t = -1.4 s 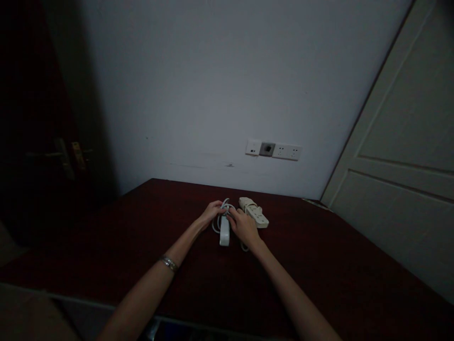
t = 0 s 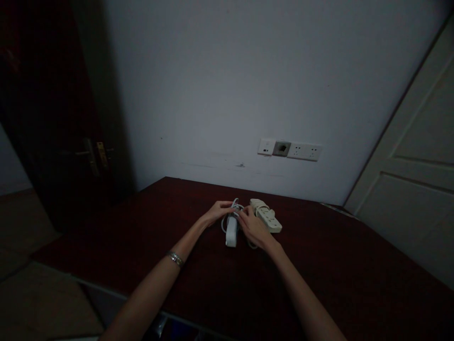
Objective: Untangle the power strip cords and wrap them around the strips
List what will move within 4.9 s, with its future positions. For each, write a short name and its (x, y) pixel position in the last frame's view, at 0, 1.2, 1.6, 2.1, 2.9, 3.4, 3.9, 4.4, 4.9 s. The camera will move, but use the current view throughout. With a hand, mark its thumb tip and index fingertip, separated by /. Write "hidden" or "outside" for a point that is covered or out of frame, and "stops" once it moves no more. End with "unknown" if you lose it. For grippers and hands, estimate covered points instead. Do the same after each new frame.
white power strip with blue sockets: (232, 228) (231, 227) (230, 228) (229, 226) (229, 225) (229, 225) (231, 224) (236, 218) (238, 207)
left hand: (237, 211)/(239, 205) (237, 211)/(239, 208) (237, 212)/(241, 206) (236, 214)/(231, 210) (234, 217)/(231, 213) (235, 215)/(232, 213) (240, 219)/(237, 217) (241, 220)/(239, 212) (242, 214)/(238, 189)
right hand: (239, 217)/(234, 211) (240, 214)/(242, 207) (238, 214)/(238, 198) (239, 213)/(243, 205) (239, 215)/(242, 210) (240, 214)/(242, 210) (239, 210)/(242, 210) (248, 205)/(246, 203) (248, 203)/(243, 194)

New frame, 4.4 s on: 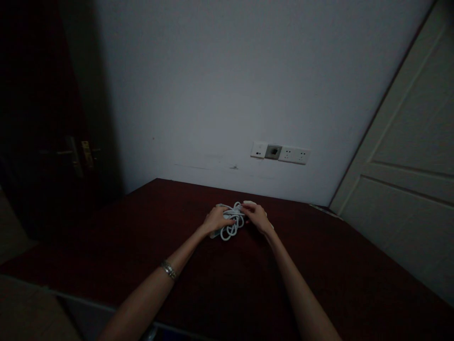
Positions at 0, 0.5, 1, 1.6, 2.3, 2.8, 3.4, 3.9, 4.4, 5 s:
white power strip with blue sockets: (230, 221) (232, 209) (234, 211) (241, 220) (246, 225) (248, 226) (246, 229) (242, 225) (241, 222) (237, 221)
left hand: (235, 222)/(233, 214) (236, 216)/(232, 191) (239, 217)/(230, 187) (247, 215)/(244, 206) (254, 240)/(249, 218) (254, 240)/(247, 219) (253, 225)/(247, 219) (248, 216)/(245, 215) (244, 215)/(242, 212) (243, 218)/(241, 210)
right hand: (242, 207)/(240, 205) (242, 206)/(237, 196) (236, 203)/(240, 202) (243, 201)/(244, 206) (249, 208)/(253, 213) (249, 206)/(254, 212) (248, 210)/(250, 213) (244, 209)/(245, 210) (243, 205)/(242, 208) (238, 205)/(237, 206)

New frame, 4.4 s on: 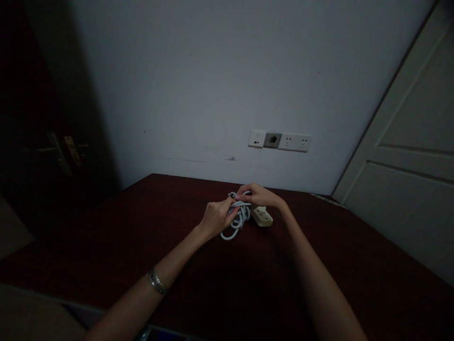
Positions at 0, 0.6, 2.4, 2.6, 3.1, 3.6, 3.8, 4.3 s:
white power strip with blue sockets: (235, 216) (231, 215) (231, 226) (232, 226) (231, 218) (230, 214) (237, 221) (222, 224)
right hand: (236, 198)/(236, 201) (231, 198)/(231, 199) (243, 190)/(244, 194) (245, 188)/(249, 192) (255, 167)/(251, 169) unknown

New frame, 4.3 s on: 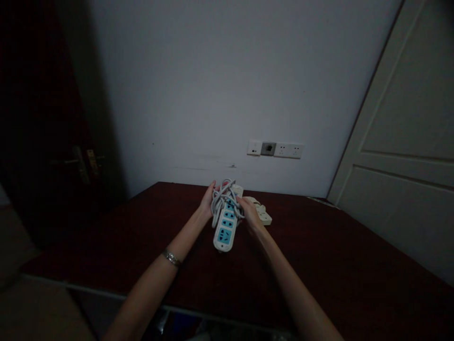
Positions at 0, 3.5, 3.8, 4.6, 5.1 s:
white power strip with blue sockets: (228, 220) (219, 211) stops
cream power strip: (260, 212) hidden (255, 210) (254, 209) (244, 201)
left hand: (218, 182)/(224, 186) (213, 188)/(212, 187) unknown
right hand: (235, 198)/(234, 202) (243, 197)/(241, 198) (256, 203)/(259, 198) (253, 215)/(262, 208) (248, 215)/(253, 199)

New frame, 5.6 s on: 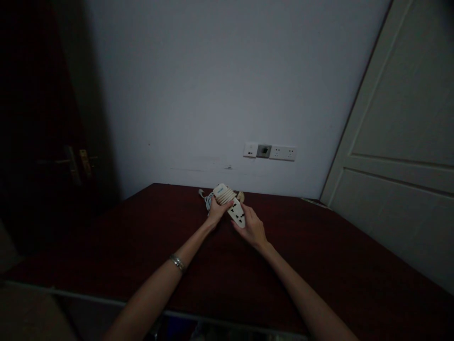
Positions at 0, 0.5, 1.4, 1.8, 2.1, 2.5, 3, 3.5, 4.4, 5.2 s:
cream power strip: (231, 206) (235, 215) (236, 221) (234, 222) (234, 222) (234, 221) (234, 221) (230, 215) (235, 215) (235, 212)
right hand: (236, 221)/(240, 204) (254, 203)/(250, 206) (245, 210)/(240, 215) (243, 211)/(240, 217) (243, 212)/(240, 216) (243, 212)/(240, 214) (244, 212)/(241, 214) (242, 211)/(238, 212) (253, 206)/(244, 211) (233, 226)/(230, 224)

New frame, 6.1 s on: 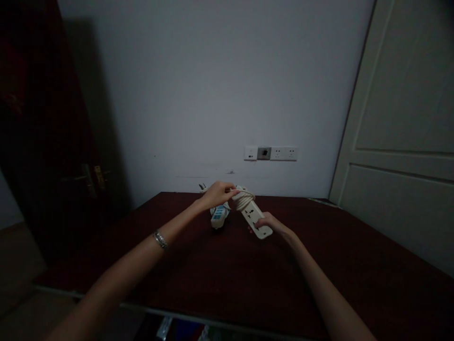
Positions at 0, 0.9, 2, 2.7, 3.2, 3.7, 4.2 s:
cream power strip: (252, 213) (255, 231) (280, 214) (260, 205) (256, 206) (258, 203) (257, 209)
left hand: (238, 193)/(237, 196) (196, 167)/(188, 171) (132, 141)/(135, 146) (220, 174)/(220, 159) (237, 213)/(244, 192) (243, 192)/(238, 201) (234, 172)/(223, 178)
right hand: (256, 226)/(250, 224) (267, 239)/(262, 240) (287, 224)/(278, 221) (265, 218)/(254, 214) (262, 220)/(251, 215) (261, 216)/(254, 213) (268, 226)/(257, 222)

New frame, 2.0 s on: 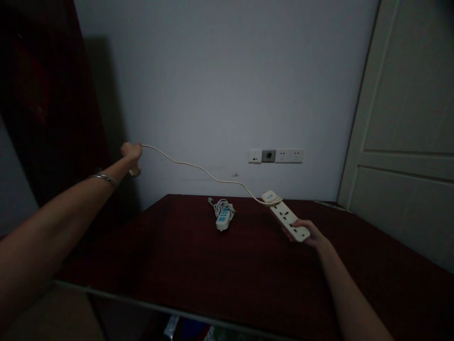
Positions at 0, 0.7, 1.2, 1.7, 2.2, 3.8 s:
cream power strip: (285, 216) (264, 207) (261, 208) (263, 205) (262, 211) (284, 225)
left hand: (142, 146)/(145, 150) (224, 177)/(224, 162) (241, 215)/(248, 194) (247, 194)/(243, 203) (238, 174)/(227, 180) (149, 146)/(145, 149)
right hand: (293, 227)/(283, 224) (270, 221)/(259, 216) (267, 222)/(256, 217) (266, 218)/(259, 215) (272, 229)/(261, 224) (295, 235)/(284, 231)

